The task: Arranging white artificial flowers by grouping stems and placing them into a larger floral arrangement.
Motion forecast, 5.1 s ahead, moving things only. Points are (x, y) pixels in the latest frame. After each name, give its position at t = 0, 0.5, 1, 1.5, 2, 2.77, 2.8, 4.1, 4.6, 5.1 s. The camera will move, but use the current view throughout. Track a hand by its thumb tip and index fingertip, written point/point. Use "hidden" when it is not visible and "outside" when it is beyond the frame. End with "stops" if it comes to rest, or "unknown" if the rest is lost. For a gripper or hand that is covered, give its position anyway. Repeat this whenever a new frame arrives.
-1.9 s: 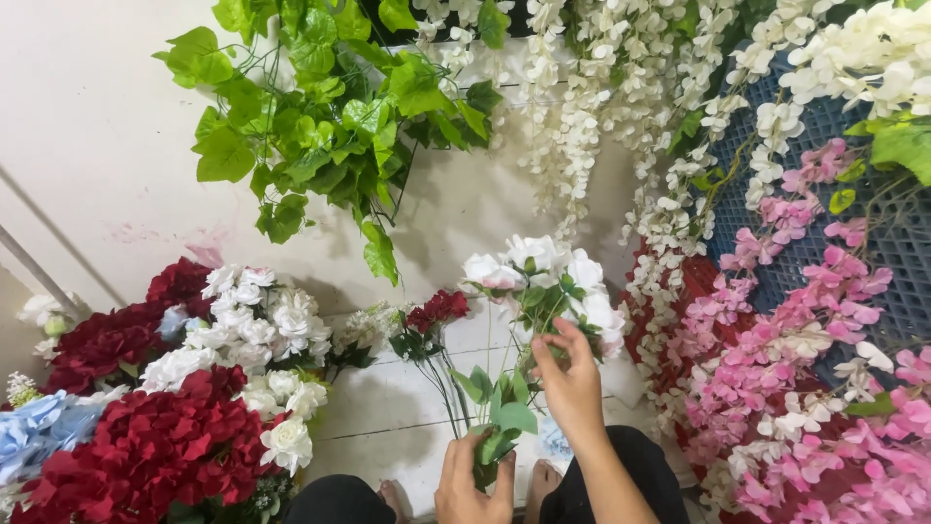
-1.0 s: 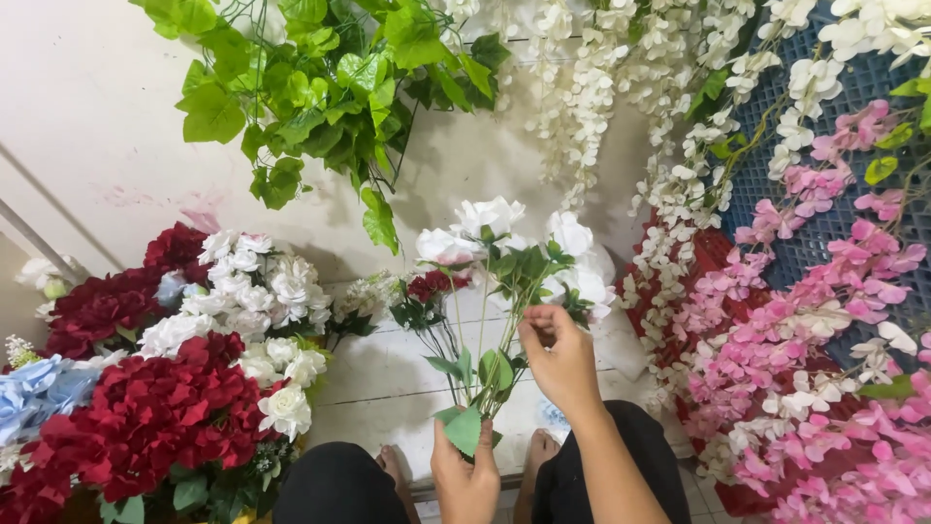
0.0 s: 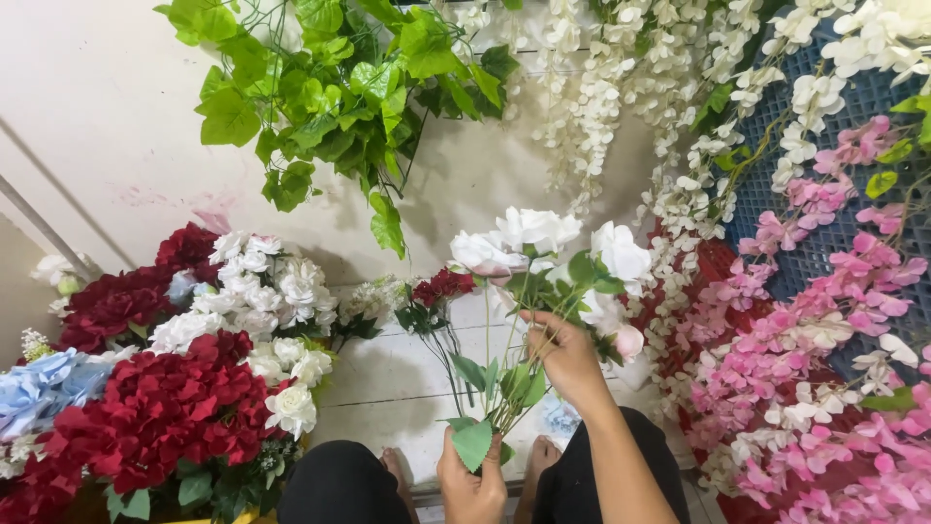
bunch of white and pale pink artificial roses: (527, 313) (516, 310) (542, 315) (521, 309) (522, 315) (528, 328) (528, 328) (489, 359) (496, 371) (496, 374)
left hand: (494, 441)/(487, 431) (490, 433)/(480, 421) (497, 438)/(494, 433) (492, 435)/(482, 425) (493, 433)/(480, 422) (502, 440)/(469, 401) (501, 440)/(472, 397) (474, 410)/(471, 395) (478, 419)/(465, 401) (476, 433)/(469, 407)
right hand: (532, 338)/(521, 316) (545, 322)/(534, 334) (553, 326)/(543, 311) (531, 330)/(530, 318) (532, 334)/(525, 311) (528, 350)/(532, 328) (526, 352)/(530, 330) (513, 384)/(523, 400) (525, 352)/(522, 346) (523, 360)/(515, 370)

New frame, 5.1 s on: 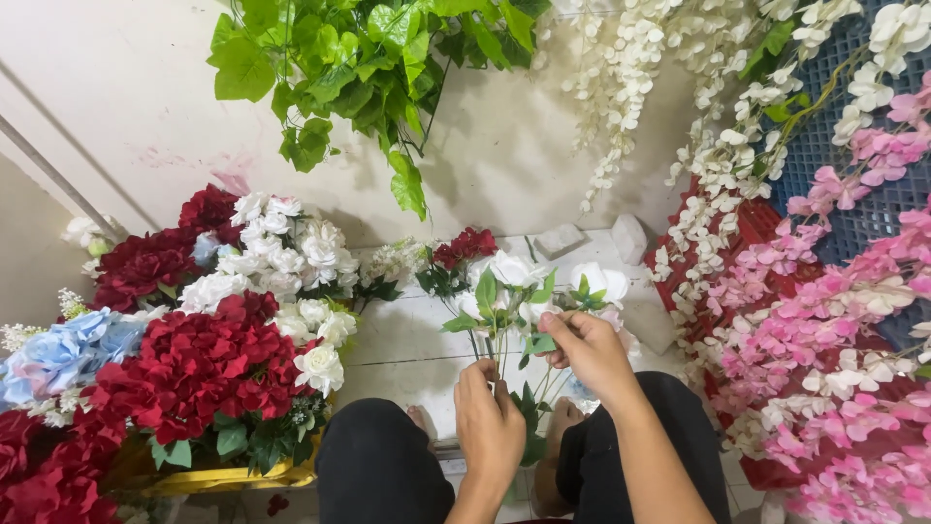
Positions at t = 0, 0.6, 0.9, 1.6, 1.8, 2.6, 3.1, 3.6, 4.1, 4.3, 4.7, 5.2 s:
bunch of white and pale pink artificial roses: (521, 335) (516, 334) (516, 334) (521, 354) (514, 345) (507, 336) (519, 346) (512, 342) (517, 344) (520, 344) (516, 348) (508, 351)
left hand: (499, 391)/(493, 367) (492, 391)/(487, 363) (492, 389)/(489, 361) (503, 393)/(498, 373) (496, 393)/(486, 372) (501, 391)/(496, 367) (506, 393)/(501, 370) (508, 392)/(504, 367) (505, 387)/(498, 370) (504, 384)/(497, 368) (502, 383)/(502, 371) (511, 383)/(516, 376)
right hand: (549, 321)/(541, 331) (553, 324)/(535, 321) (554, 320)/(536, 323) (555, 311)/(539, 312) (549, 317)/(537, 309) (547, 321)/(539, 311) (555, 320)/(544, 306) (543, 322)/(534, 313) (552, 318)/(546, 306) (555, 317)/(548, 306) (551, 326)/(575, 292) (517, 350)/(512, 342)

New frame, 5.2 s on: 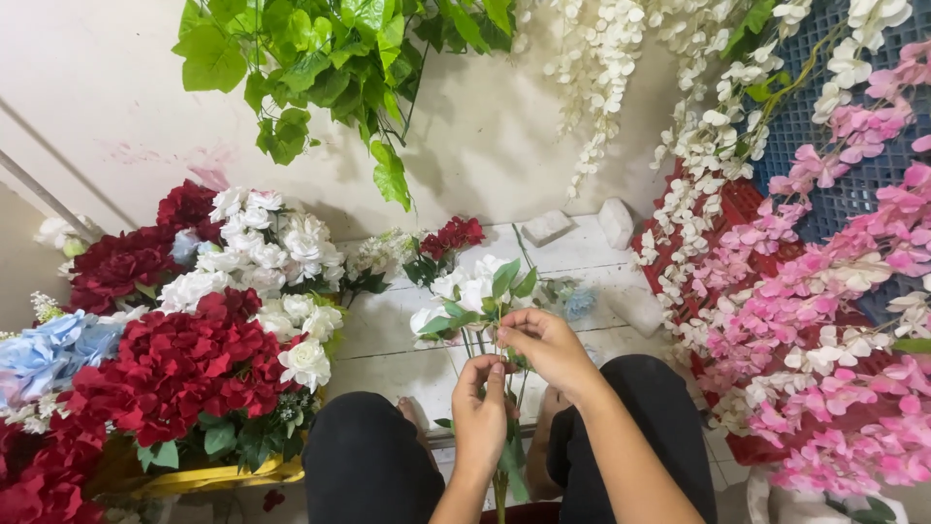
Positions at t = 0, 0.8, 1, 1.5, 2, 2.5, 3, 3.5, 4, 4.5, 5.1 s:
bunch of white and pale pink artificial roses: (495, 338) (514, 339) (518, 341) (503, 336) (510, 338) (503, 335) (483, 334) (471, 336) (490, 333) (471, 350) (467, 378)
left hand: (499, 370)/(504, 362) (497, 372)/(511, 376) (505, 371)/(513, 369) (500, 368)/(511, 362) (501, 366)/(515, 362) (497, 363)/(512, 362) (505, 369)/(508, 369) (503, 370)/(499, 361) (477, 373)/(488, 365) (484, 388)/(487, 383) (511, 440)/(514, 437)
right hand: (504, 336)/(498, 329) (509, 334)/(494, 333) (510, 330)/(499, 328) (500, 327)/(487, 331) (506, 326)/(496, 321) (504, 323)/(493, 322) (515, 306)/(506, 302) (508, 350)/(501, 357) (508, 408)/(502, 414) (528, 441)/(523, 409) (514, 372)/(504, 353)

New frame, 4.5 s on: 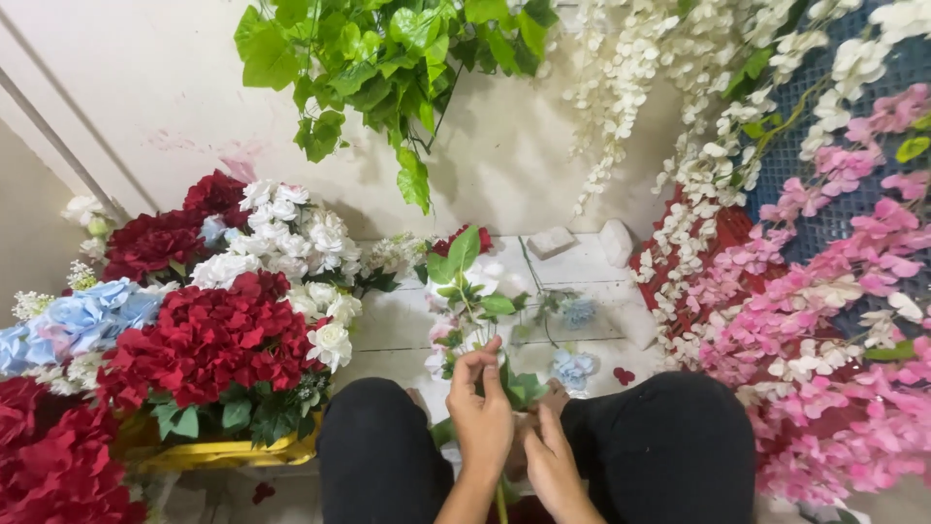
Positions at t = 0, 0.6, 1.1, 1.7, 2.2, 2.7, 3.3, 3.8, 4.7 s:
bunch of white and pale pink artificial roses: (480, 341) (480, 361) (545, 354) (517, 353) (563, 376) (548, 375) (526, 378) (540, 378) (517, 346)
left hand: (494, 373)/(498, 367) (517, 421)/(521, 417) (556, 410)/(552, 391) (534, 434)/(546, 412) (528, 452)/(539, 444) (528, 443)/(527, 438) (527, 439)/(534, 424) (533, 437)/(538, 421) (520, 423)/(506, 394)
right hand: (527, 430)/(522, 401) (525, 357)/(515, 341) (557, 376)/(554, 359) (565, 367)/(554, 353) (530, 370)/(510, 372) (530, 361)/(530, 354) (538, 366)/(534, 351) (542, 358)/(538, 345) (525, 383)/(527, 371)

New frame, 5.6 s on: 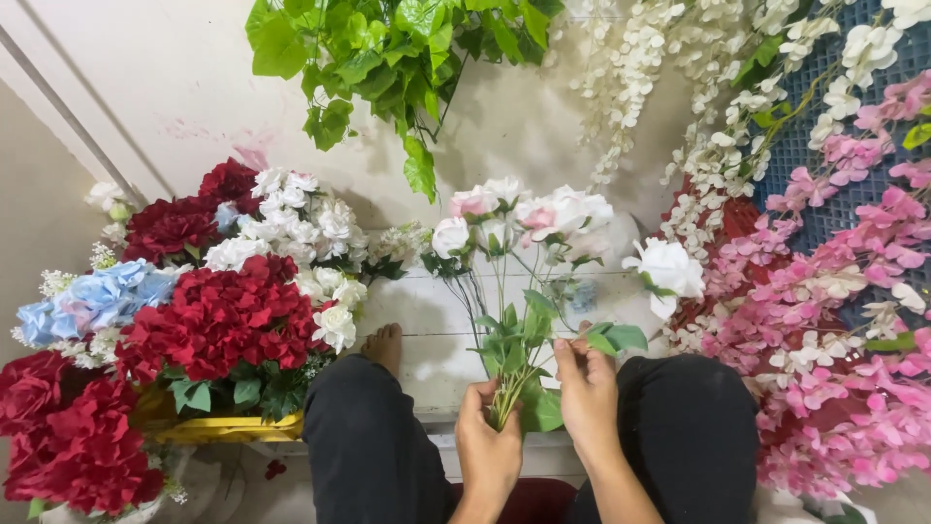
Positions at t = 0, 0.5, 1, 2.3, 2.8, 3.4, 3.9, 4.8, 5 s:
bunch of white and pale pink artificial roses: (527, 288) (529, 290) (531, 290) (584, 301) (560, 319) (529, 317) (540, 314) (579, 306) (588, 305)
left hand: (515, 411)/(501, 389) (512, 417)/(498, 387) (526, 415)/(509, 378) (534, 437)/(533, 391) (526, 407)/(499, 361) (549, 384)/(516, 353) (540, 388)/(516, 349) (588, 429)/(543, 357) (594, 419)/(534, 355)
right hand: (562, 346)/(560, 354) (521, 385)/(520, 372) (543, 366)/(581, 327) (561, 347)/(572, 318) (544, 388)/(547, 360) (545, 385)/(530, 354) (541, 367)/(553, 325) (548, 308)/(540, 315) (557, 306)/(548, 310)

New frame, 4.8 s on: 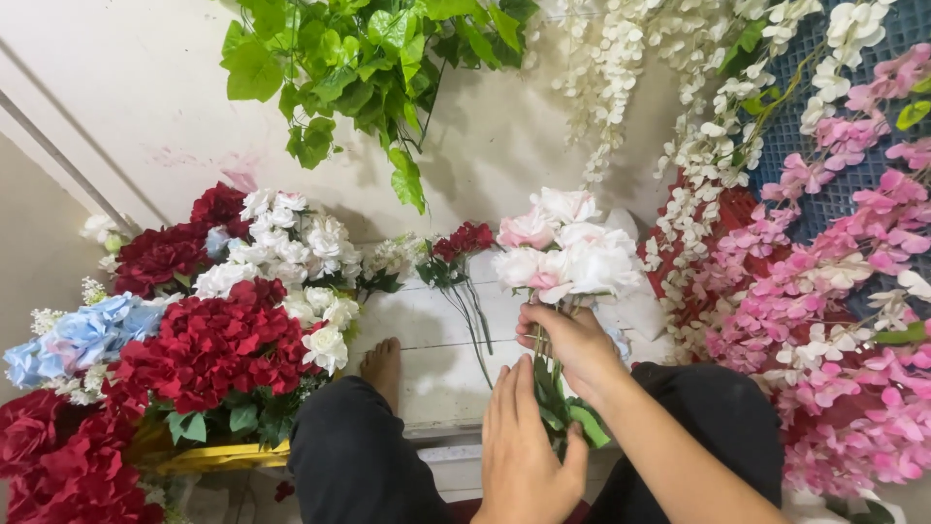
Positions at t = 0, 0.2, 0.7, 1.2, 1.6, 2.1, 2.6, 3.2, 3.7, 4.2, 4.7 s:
bunch of white and pale pink artificial roses: (560, 306) (570, 303) (608, 292) (584, 301) (589, 291) (582, 294) (569, 306) (644, 286) (587, 311) (552, 313) (620, 292)
left hand: (577, 432)/(525, 362) (586, 420)/(519, 360) (543, 423)/(536, 365) (536, 428)/(547, 454) (537, 401)/(509, 362) (551, 398)/(513, 341) (549, 434)/(550, 445) (476, 419)/(475, 366) (538, 392)/(493, 337) (527, 430)/(518, 455) (545, 414)/(501, 360)
right hand: (530, 310)/(523, 317) (537, 307)/(530, 311) (586, 270)/(587, 275) (577, 279)/(566, 284) (572, 276)/(562, 290) (558, 282)/(540, 312) (550, 305)/(540, 319) (630, 256)/(617, 261) (563, 292)/(550, 296) (537, 311)/(516, 325) (596, 272)/(580, 298)

